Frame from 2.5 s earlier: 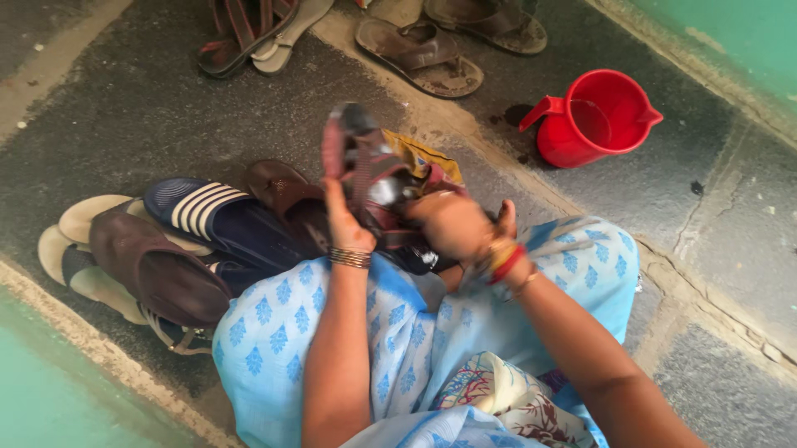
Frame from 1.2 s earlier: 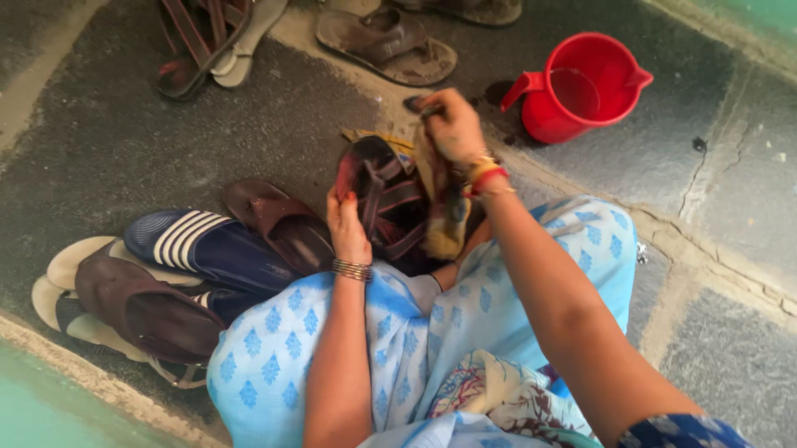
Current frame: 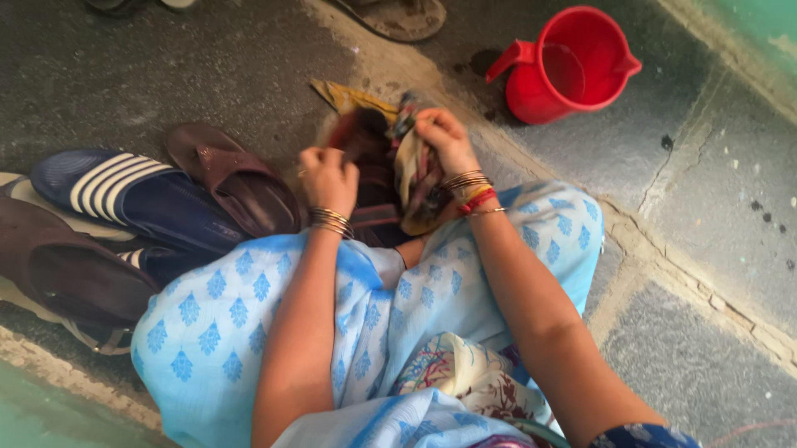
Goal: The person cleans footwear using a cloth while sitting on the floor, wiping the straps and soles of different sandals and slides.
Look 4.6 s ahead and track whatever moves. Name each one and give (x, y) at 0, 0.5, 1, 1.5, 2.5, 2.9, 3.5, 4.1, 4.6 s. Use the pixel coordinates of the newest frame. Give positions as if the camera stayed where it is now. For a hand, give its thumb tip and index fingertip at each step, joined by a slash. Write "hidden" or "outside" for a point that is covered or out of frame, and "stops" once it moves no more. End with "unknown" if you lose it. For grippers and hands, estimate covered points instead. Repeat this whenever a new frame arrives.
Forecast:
brown strappy sandal with red-patterned sole: (371, 180) (345, 170) (348, 191) (354, 186) (347, 184) (353, 171) (318, 159) (319, 155) (342, 178)
multicolored cleaning cloth: (415, 168) (383, 115) (370, 118) (391, 158) (389, 131) (354, 99) (425, 138) (362, 146) (401, 222)
left hand: (347, 161)/(336, 153) (299, 126)/(305, 130) (312, 131)/(299, 123) (320, 141)/(316, 130) (259, 144)/(299, 119) (293, 148)/(319, 128) (265, 157)/(294, 138) (261, 156)/(293, 132) (310, 155)/(321, 139)
right hand: (420, 124)/(418, 117) (343, 162)/(324, 141) (348, 152)/(329, 140) (373, 91)/(344, 79) (383, 99)/(391, 82) (346, 151)/(332, 139) (460, 68)/(458, 50) (378, 216)/(362, 201) (319, 142)/(299, 105)

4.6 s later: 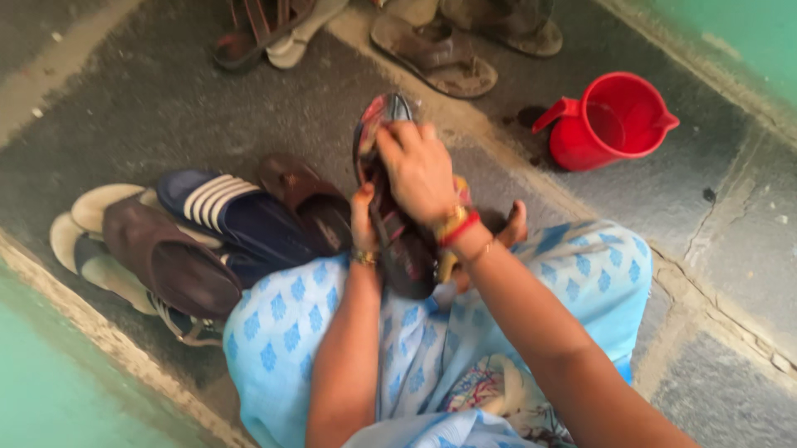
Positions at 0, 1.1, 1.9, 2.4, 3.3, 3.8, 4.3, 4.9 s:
brown strappy sandal with red-patterned sole: (389, 205) (355, 181) (361, 160) (371, 171) (330, 159) (361, 163) (342, 156) (370, 167)
multicolored cleaning cloth: (451, 243) (425, 173) (426, 167) (443, 195) (420, 162) (443, 167) (438, 209) (473, 178)
left hand: (364, 183)/(374, 170) (325, 172)/(338, 155) (327, 182)/(347, 173) (326, 179)/(340, 170) (322, 169)/(339, 154) (324, 166)/(340, 151) (307, 167)/(337, 155) (316, 170)/(349, 152)
right hand: (385, 167)/(375, 135) (407, 233)/(383, 210) (356, 196)/(344, 187) (436, 245)/(422, 239) (379, 186)/(358, 163) (463, 155)/(458, 121) (376, 214)/(355, 184) (503, 140)/(502, 104)

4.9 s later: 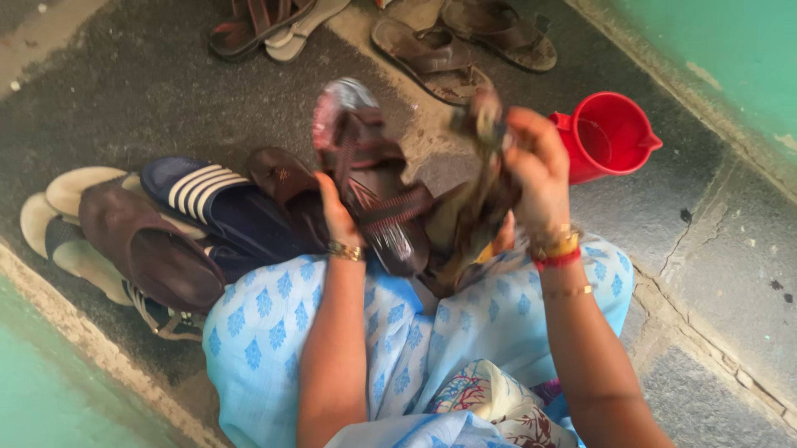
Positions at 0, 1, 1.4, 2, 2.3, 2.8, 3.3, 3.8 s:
brown strappy sandal with red-patterned sole: (371, 177) (361, 198) (313, 171) (266, 167) stops
multicolored cleaning cloth: (473, 193) (432, 202) (513, 183) (370, 218) (372, 208) (381, 214) (423, 218) (442, 213)
brown strappy sandal with red-patterned sole: (255, 25) (255, 25) (255, 25) (255, 25) (255, 25) outside (444, 85) (413, 117)
left hand: (317, 178)/(350, 161) (328, 181)/(332, 163) (265, 160)/(270, 149) (252, 117)/(223, 86) (219, 64)/(188, 64) (237, 39)/(240, 48) (400, 150)/(392, 142) (315, 142)/(345, 125)
right hand: (504, 158)/(504, 124) (412, 236)/(393, 225) (541, 164)/(525, 149) (376, 199)/(363, 190) (370, 181)/(361, 173) (374, 181)/(369, 175) (435, 141)/(430, 136) (435, 172)/(433, 160)

